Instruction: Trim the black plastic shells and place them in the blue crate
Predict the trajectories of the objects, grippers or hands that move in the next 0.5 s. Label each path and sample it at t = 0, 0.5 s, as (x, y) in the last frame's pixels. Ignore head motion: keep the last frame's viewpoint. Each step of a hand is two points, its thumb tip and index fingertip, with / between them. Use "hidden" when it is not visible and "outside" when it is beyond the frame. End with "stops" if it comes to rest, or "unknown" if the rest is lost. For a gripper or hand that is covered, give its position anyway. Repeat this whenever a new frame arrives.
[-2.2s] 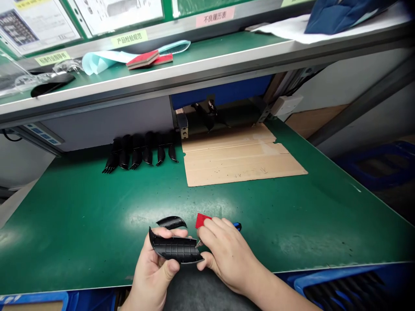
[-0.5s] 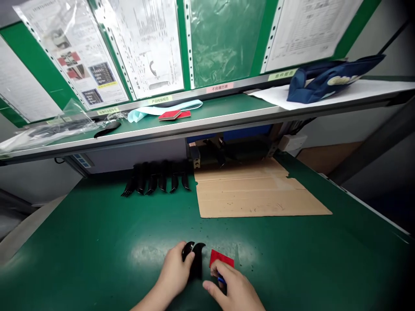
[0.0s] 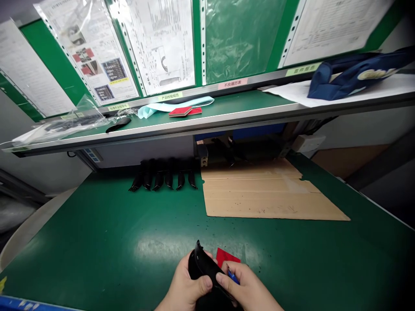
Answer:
blue utility knife: (232, 277) (247, 283)
curved black plastic shell: (193, 270) (184, 282)
left hand: (210, 280)/(210, 256) (195, 283)/(194, 255)
right hand: (215, 270)/(227, 284) outside/(219, 276)

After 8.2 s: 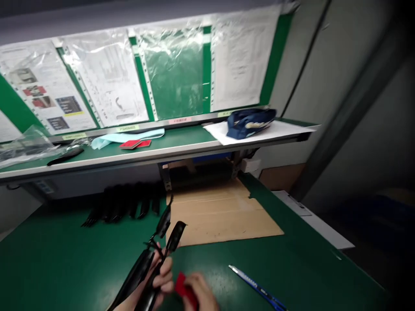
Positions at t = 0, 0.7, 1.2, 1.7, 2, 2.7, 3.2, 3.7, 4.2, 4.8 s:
black plastic sprue with shells: (153, 255) outside outside outside outside outside outside (138, 295) (109, 309) (127, 281)
left hand: (164, 241)/(175, 247) outside outside outside outside outside outside (127, 297)/(132, 308) (101, 288)/outside (124, 287)/(130, 297)

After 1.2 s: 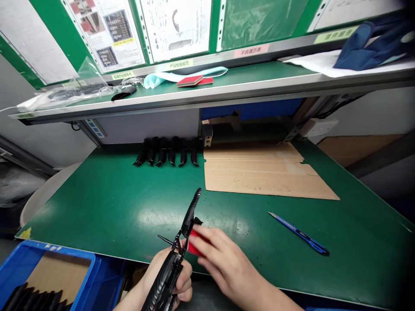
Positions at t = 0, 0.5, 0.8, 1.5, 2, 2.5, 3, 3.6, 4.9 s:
red square pad: (195, 243) (210, 231) (216, 228) (229, 231) (237, 233) stops
black plastic sprue with shells: (176, 249) (181, 248) (186, 248) (208, 235) (197, 220) (198, 215) (179, 218) (189, 205) hidden
long black plastic shells: hidden hidden hidden hidden hidden hidden hidden (200, 229) (206, 217)
left hand: (183, 245)/(187, 261) (187, 242)/(197, 256) (191, 242)/(197, 264) (214, 243)/(200, 248) (202, 217)/(186, 216) (191, 214)/(195, 221) (171, 205)/(170, 219) (190, 208)/(191, 215) (203, 219)/(206, 219)
right hand: (204, 260)/(190, 238) (220, 245)/(207, 225) (231, 250)/(212, 235) (216, 244)/(212, 233) (231, 217)/(227, 216) (208, 218)/(206, 204) (197, 235)/(195, 217) (206, 218)/(206, 209) unknown

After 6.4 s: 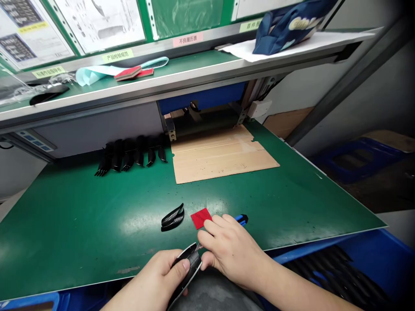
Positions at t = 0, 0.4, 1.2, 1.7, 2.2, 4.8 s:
blue utility knife: (239, 222) (241, 227) (235, 231) (236, 231) hidden hidden
long black plastic shells: (185, 270) (192, 270) (181, 259) (181, 263) (184, 263) outside
left hand: (195, 257)/(199, 277) (196, 261)/(196, 282) (184, 247)/(190, 245) (183, 249)/(189, 261) (185, 248)/(189, 257) unknown
right hand: (196, 265)/(208, 246) (197, 260)/(212, 253) (191, 268)/(203, 251) (189, 261)/(204, 252) (204, 257)/(208, 273) outside

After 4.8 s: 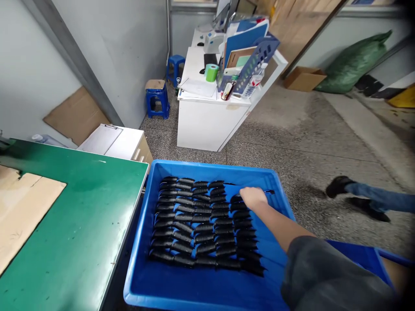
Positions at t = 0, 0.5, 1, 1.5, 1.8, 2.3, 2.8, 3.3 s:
blue utility knife: hidden (237, 189) (142, 239) hidden hidden hidden hidden outside
right hand: (240, 199)/(242, 196) (229, 198)/(232, 195) (126, 246)/(138, 246) unknown

